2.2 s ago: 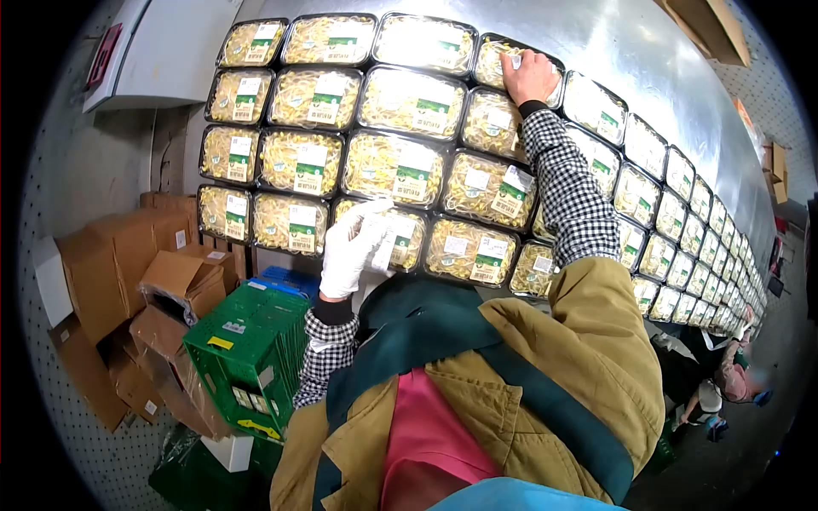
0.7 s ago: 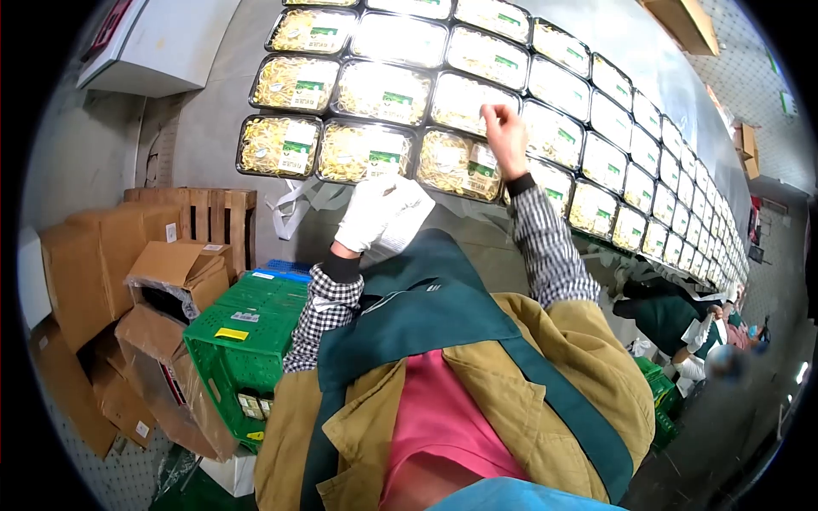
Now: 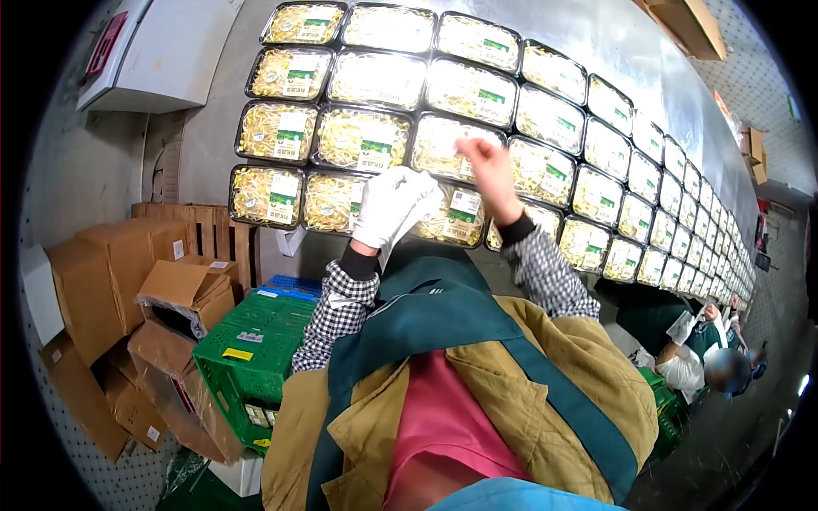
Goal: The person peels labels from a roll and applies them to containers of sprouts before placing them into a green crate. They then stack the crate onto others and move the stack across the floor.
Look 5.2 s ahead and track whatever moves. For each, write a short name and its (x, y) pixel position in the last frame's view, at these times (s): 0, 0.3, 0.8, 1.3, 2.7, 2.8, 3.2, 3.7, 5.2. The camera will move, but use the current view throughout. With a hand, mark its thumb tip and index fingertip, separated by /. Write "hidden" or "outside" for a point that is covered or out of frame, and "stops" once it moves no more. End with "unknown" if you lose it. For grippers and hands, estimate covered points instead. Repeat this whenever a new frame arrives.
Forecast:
white label strip: (412, 217) (399, 198) (424, 162) (368, 182) (286, 274) (273, 268) (297, 219) (293, 208) (308, 153)
left hand: (426, 191)/(424, 181) (403, 168)/(409, 161) (422, 144)/(423, 143) (366, 171)/(369, 161) (284, 248)/(291, 240) (271, 241)/(279, 227) (289, 195)/(291, 193) (292, 182)/(300, 180) (310, 143)/(311, 129)
right hand: (462, 143)/(457, 150) (460, 80)/(476, 79) (456, 112)/(451, 118) (475, 24)/(489, 22) (344, 141)/(357, 145) (341, 128)/(361, 129) (356, 118)/(364, 117) (347, 125)/(359, 121) (389, 11)/(400, 19)

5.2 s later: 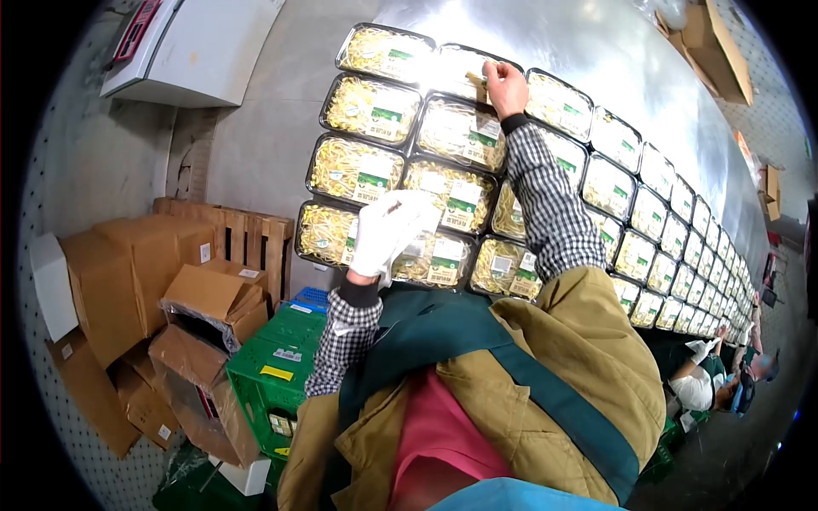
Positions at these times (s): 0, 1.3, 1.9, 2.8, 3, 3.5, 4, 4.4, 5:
white label strip: (419, 224) (353, 331) hidden hidden hidden hidden hidden hidden hidden
small roll of white labels: hidden hidden hidden hidden (445, 234) (435, 222) (399, 334) (366, 396) (359, 340)
left hand: (422, 213)/(422, 198) (336, 315)/(337, 328) (539, 495)/(560, 496) (475, 409)/(487, 399) (432, 393)/(445, 385) (413, 325)/(416, 321) (411, 356)/(421, 347) (374, 409)/(376, 395) (355, 356)/(363, 340)
right hand: (487, 64)/(493, 72) (384, 37)/(392, 27) (479, 360)/(478, 357) (453, 279)/(456, 272) (453, 238)/(453, 233) (442, 226)/(447, 223) (429, 341)/(420, 330) (390, 414)/(397, 409) (371, 305)/(373, 306)

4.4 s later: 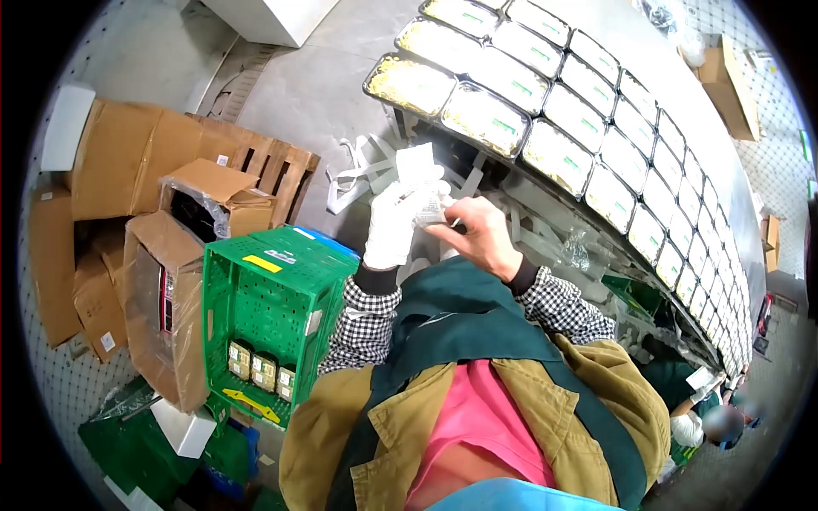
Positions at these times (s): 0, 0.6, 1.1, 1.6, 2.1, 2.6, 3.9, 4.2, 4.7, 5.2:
small roll of white labels: (419, 179) (435, 109) (369, 74) (396, 35) (395, 67) (384, 70) (386, 130) (410, 177) hidden hidden
single white label: hidden hidden hidden hidden hidden hidden (318, 194) (318, 194) (412, 247) (423, 228)
left hand: (427, 195)/(435, 177) (428, 118)/(437, 113) (362, 75)/(370, 68) (396, 28)/(391, 21) (398, 58)/(402, 59) (382, 61)/(389, 62) (388, 121)/(394, 120) (397, 150)/(402, 149) (438, 207)/(432, 205) (454, 192)/(451, 190)
right hand: (438, 227)/(451, 217) (458, 81)/(453, 95) (452, 7)/(448, 2) (411, 28)/(412, 23) (441, 25)/(446, 31) (420, 37)/(424, 43) (390, 120)/(394, 120) (428, 205)/(427, 194) (433, 225)/(425, 219) (458, 259)/(456, 252)

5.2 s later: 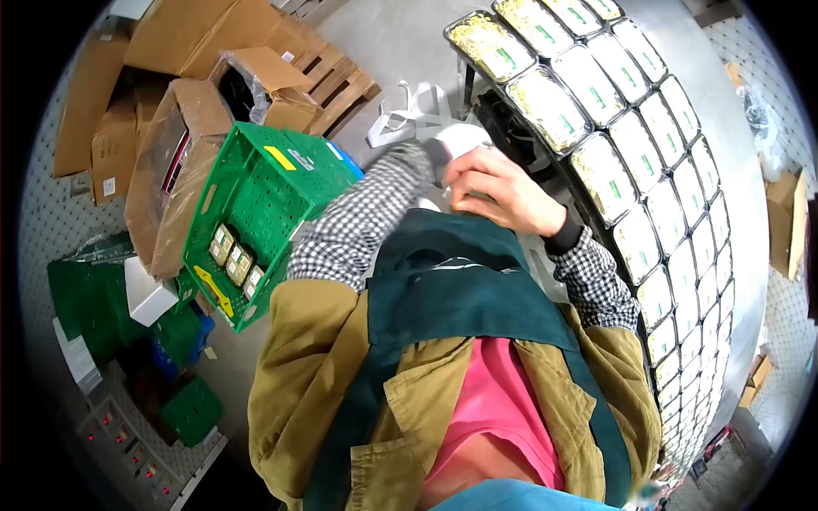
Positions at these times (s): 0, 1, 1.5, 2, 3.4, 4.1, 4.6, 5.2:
single white label: (445, 177) (488, 144) (481, 153) (466, 145) (450, 157) (447, 173) (429, 145) (435, 136)
left hand: (490, 157)/(489, 155) (481, 146)/(482, 120) (481, 143)/(480, 108) (470, 137)/(465, 104) (454, 143)/(453, 106) (444, 161)/(448, 121) (420, 138)/(415, 94) (434, 136)/(421, 111)
right hand: (463, 209)/(464, 199) (497, 154)/(509, 143) (497, 153)/(495, 155) (514, 150)/(519, 130) (511, 119)/(511, 107) (469, 154)/(467, 153) (445, 138)/(457, 130) (458, 122)/(463, 119)

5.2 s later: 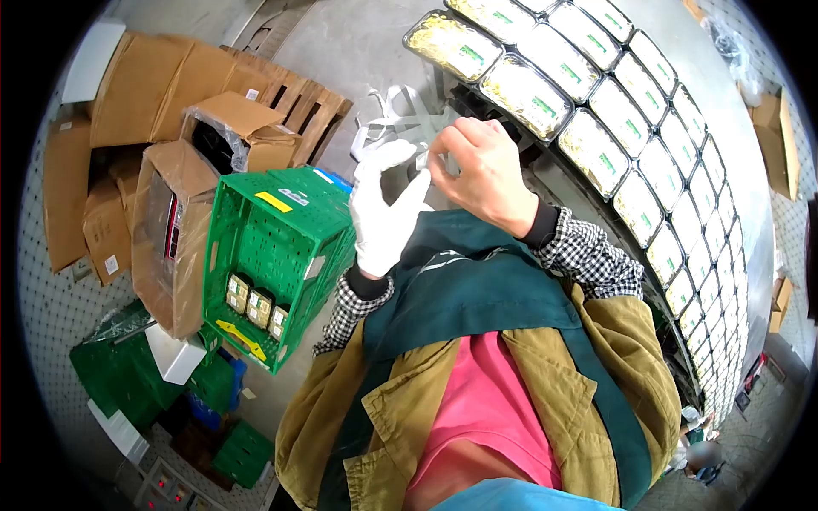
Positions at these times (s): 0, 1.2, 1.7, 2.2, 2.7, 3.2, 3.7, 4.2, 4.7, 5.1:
single white label: (421, 158) (392, 108) (381, 73) (361, 45) (367, 43) (393, 25) (373, 46) (455, 38) hidden hidden
left hand: (421, 172)/(403, 151) (383, 115)/(379, 105) (358, 70)/(365, 61) (352, 54)/(347, 42) (349, 46)/(354, 38) (387, 51)/(393, 43) (375, 65)/(385, 58) (299, 48)/(343, 44) (430, 24)/(418, 18) (439, 26)/(431, 26)
right hand: (442, 154)/(446, 152) (404, 110)/(406, 100) (393, 63)/(390, 69) (367, 46)/(372, 38) (381, 31)/(377, 38) (405, 18)/(399, 24) (450, 13)/(458, 1) (469, 40)/(471, 37) (445, 28)/(458, 37) (455, 31)/(470, 26)

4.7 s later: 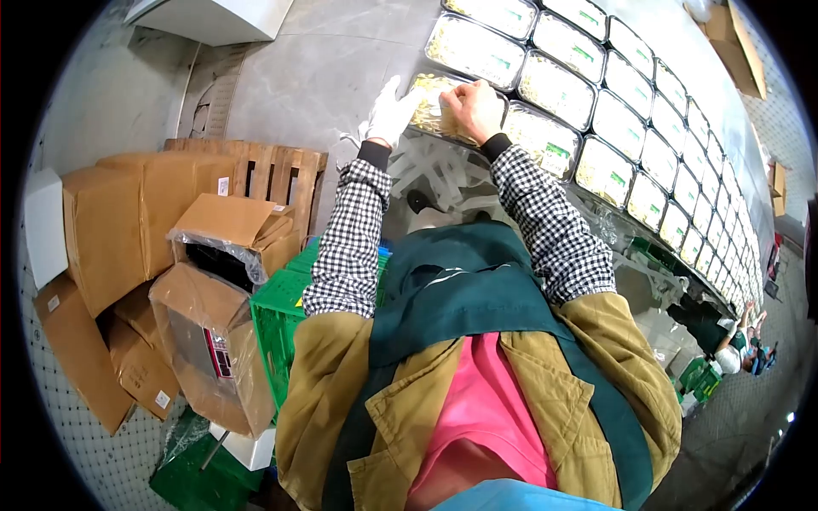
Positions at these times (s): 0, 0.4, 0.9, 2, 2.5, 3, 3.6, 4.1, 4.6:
black tray of sprouts: (447, 106) (447, 106) (447, 106) (421, 335) (402, 378) (412, 403) (330, 371) (304, 398) (318, 388)
black tray of sprouts: (476, 50) (476, 50) (476, 50) (372, 298) (344, 364) (364, 416) (298, 366) (296, 352) (296, 352)
black tray of sprouts: (491, 10) (491, 10) (491, 10) (491, 10) (491, 10) (477, 14) (374, 174) (317, 342) (314, 355)
black tray of sprouts: hidden hidden hidden outside outside outside (306, 89) (284, 338) (284, 348)
left hand: (421, 93)/(397, 81) (431, 92)/(418, 89) (423, 91)/(412, 91) (370, 338)/(362, 344) (362, 397)/(363, 400) (383, 441)/(388, 442) (303, 388)/(309, 390) (322, 369)/(304, 375) (305, 321)/(295, 316)
right hand: (441, 96)/(455, 99) (453, 96)/(467, 86) (453, 96)/(466, 88) outside (508, 0)/outside (511, 12)/(516, 6) (344, 107)/(366, 86) (293, 315)/(284, 312) (492, 209)/(491, 196)

